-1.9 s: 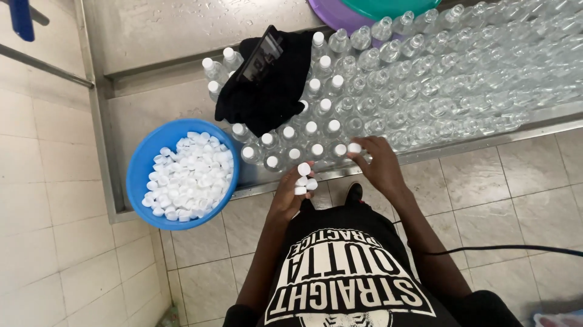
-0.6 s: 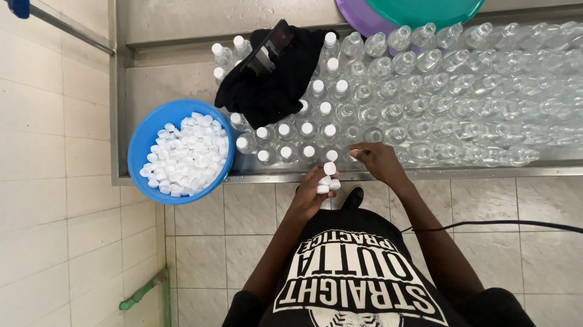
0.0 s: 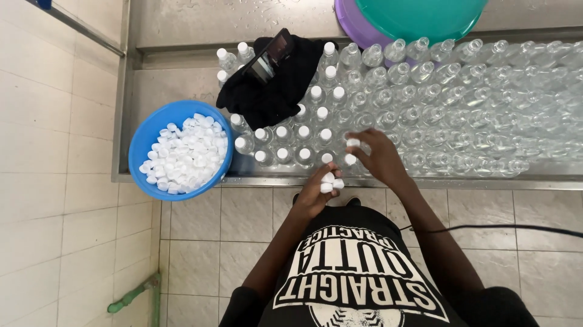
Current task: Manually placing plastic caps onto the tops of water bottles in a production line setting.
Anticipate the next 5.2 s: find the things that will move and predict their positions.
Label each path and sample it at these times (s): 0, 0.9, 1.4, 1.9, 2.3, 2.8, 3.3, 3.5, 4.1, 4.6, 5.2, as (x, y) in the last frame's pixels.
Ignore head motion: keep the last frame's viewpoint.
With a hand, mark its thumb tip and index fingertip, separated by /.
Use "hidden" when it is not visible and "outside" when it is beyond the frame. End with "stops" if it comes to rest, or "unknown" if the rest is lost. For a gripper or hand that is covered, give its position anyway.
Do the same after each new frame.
handful of white caps: (331, 183) (317, 182) (322, 179) (333, 182) (334, 182) (324, 176) (318, 175) (319, 176) (340, 179) (356, 196) (335, 188)
white bottle cap: hidden hidden hidden (332, 172) (331, 168) (345, 114) stops
white bottle cap: hidden hidden hidden hidden hidden hidden hidden hidden (339, 168) (359, 177) (373, 166)
left hand: (332, 163)/(338, 167) (314, 161)/(320, 168) (319, 157)/(327, 164) (326, 153)/(342, 158) (322, 151)/(341, 154) (322, 160)/(330, 156) (318, 159)/(326, 155) (319, 157)/(325, 157) (338, 153)/(353, 157) (354, 165)/(365, 169) (335, 171)/(345, 173)
right hand: (346, 149)/(347, 136) (343, 136)/(343, 133) (344, 135)/(350, 125) (333, 174)/(331, 166) (333, 172)/(329, 161) (341, 117)/(343, 107) (342, 111)/(341, 109) (343, 111)/(342, 107) (354, 169)/(353, 154) (364, 182)/(360, 168) (373, 169)/(372, 160)

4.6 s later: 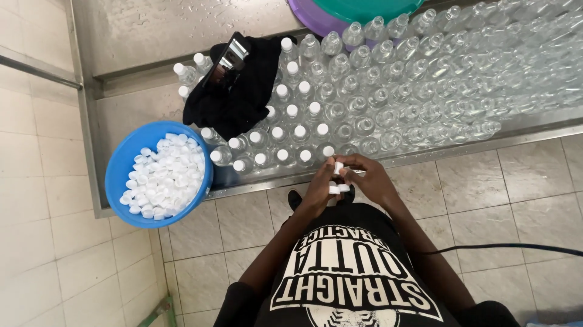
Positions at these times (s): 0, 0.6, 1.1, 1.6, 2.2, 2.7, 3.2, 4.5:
handful of white caps: (338, 188) (317, 184) (319, 184) (329, 188) (337, 200) (323, 190) (328, 183) hidden
white bottle cap: (338, 168) (351, 154) stops
white bottle cap: hidden hidden hidden (322, 175) (337, 171) (346, 130) stops
left hand: (330, 158)/(343, 159) (314, 167)/(325, 166) (315, 167)/(326, 167) (316, 162)/(342, 165) (315, 165)/(351, 191) (310, 162)/(330, 173) (318, 158)/(333, 165) (341, 162)/(334, 168)
right hand: (343, 172)/(337, 160) (351, 157)/(349, 148) (347, 153)/(345, 149) (349, 155)/(346, 142) (339, 168)/(333, 162) (346, 125)/(342, 124) (342, 127)/(340, 125) (348, 178)/(339, 159)

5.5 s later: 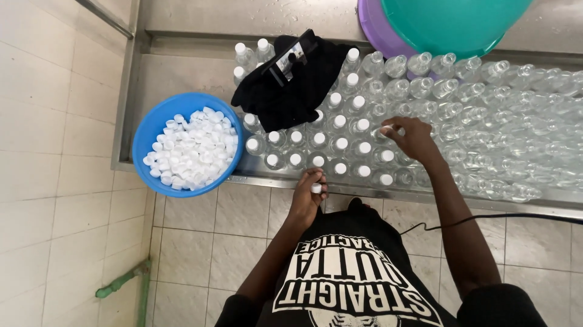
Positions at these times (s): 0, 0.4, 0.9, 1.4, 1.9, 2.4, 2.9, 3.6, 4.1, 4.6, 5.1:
white bottle cap: (316, 188) (339, 180) (372, 173) (389, 171) (405, 123) (381, 104) (381, 104) (383, 107) stops
left hand: (320, 174)/(321, 171) (343, 175)/(341, 161) (373, 165)/(368, 153) (387, 167)/(370, 151) (371, 185)/(360, 166) (244, 245)/(218, 255) (251, 206)/(236, 208) (189, 145)/(165, 133) (191, 146)/(165, 142) (194, 142)/(171, 139) (186, 143)/(175, 138)
right hand: (382, 129)/(383, 125) (380, 130)/(376, 127) (379, 128)/(374, 126) (396, 176)/(385, 157) (401, 132)/(403, 114) (382, 116)/(379, 101) (375, 105)/(371, 104) (384, 108)/(379, 105) (419, 127)/(423, 116) (423, 145)/(426, 134) (420, 150)/(421, 140)

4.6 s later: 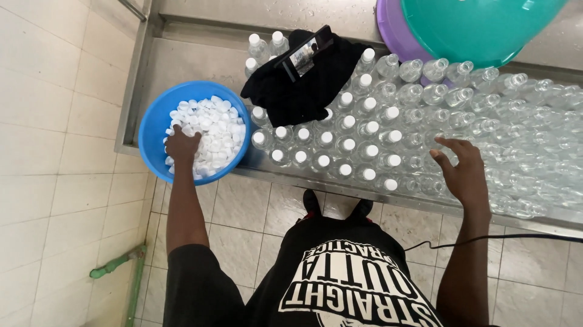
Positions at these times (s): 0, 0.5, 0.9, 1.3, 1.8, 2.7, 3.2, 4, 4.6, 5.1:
handful of white caps: hidden (181, 134) (167, 139) (166, 135) (220, 147) (397, 190) (363, 203) (361, 195) (366, 177) (369, 183)
white bottle cap: hidden hidden hidden hidden hidden (425, 137) (389, 86) (388, 91) (390, 87) (390, 87)
white bottle cap: hidden hidden hidden hidden hidden hidden hidden hidden (384, 154) (410, 141)
left hand: (200, 130)/(177, 125) (192, 130)/(181, 125) (160, 126)/(160, 123) (152, 124)/(159, 116) (208, 129)/(219, 121) (407, 166)/(423, 168) (364, 180)/(380, 173) (364, 170)/(379, 169) (367, 152)/(380, 150) (372, 155)/(384, 156)
right hand: (433, 151)/(436, 141) (429, 157)/(430, 147) (428, 157)/(429, 147) (425, 159)/(426, 148) (403, 156)/(404, 145) (424, 138)/(417, 122) (384, 88)/(382, 79) (384, 87)/(381, 84) (391, 157)/(399, 147) (407, 135)/(398, 126)

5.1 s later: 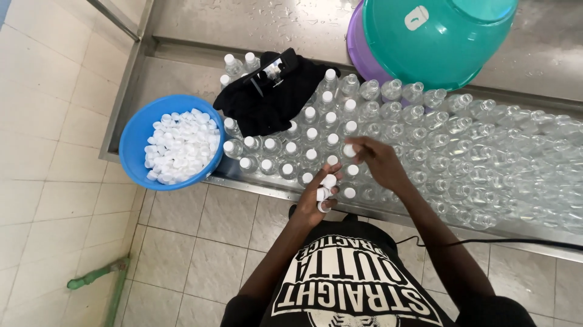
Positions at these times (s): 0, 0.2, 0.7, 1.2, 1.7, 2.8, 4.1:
handful of white caps: (325, 192) (310, 198) (295, 203) (297, 201) (296, 197) (327, 199) (301, 205)
white bottle cap: (349, 150) (363, 98) (352, 79) stops
white bottle cap: hidden hidden hidden hidden hidden (326, 181) (371, 80)
left hand: (327, 165)/(339, 166) (309, 172)/(322, 171) (291, 179)/(304, 175) (294, 177)/(306, 174) (293, 175)/(304, 173) (318, 163)/(350, 182) (294, 178)/(313, 183)
right hand: (355, 146)/(349, 138) (357, 105)/(358, 91) (348, 86)/(346, 75) (346, 79)/(345, 76) (346, 79)/(346, 75) (334, 179)/(328, 168) (367, 80)/(367, 77)

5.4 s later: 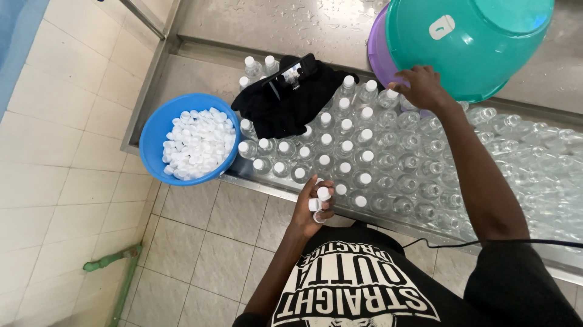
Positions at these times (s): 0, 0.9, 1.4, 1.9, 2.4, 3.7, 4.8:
handful of white caps: (320, 203) (336, 197) (316, 200) (322, 203) (322, 205) (340, 206) (322, 213)
white bottle cap: hidden (380, 137) (390, 111) stops
white bottle cap: hidden hidden hidden hidden hidden (371, 175) (390, 133)
left hand: (316, 176)/(332, 182) (338, 173)/(346, 176) (316, 179)/(323, 180) (322, 181)/(330, 182) (323, 183)/(330, 184) (348, 180)/(357, 181) (328, 193)/(331, 191)
right hand: (391, 89)/(391, 78) (373, 147)/(376, 132) (386, 116)/(389, 108) (385, 109)/(385, 107) (388, 108)/(387, 106) (371, 182)/(370, 168) (386, 131)/(385, 129)

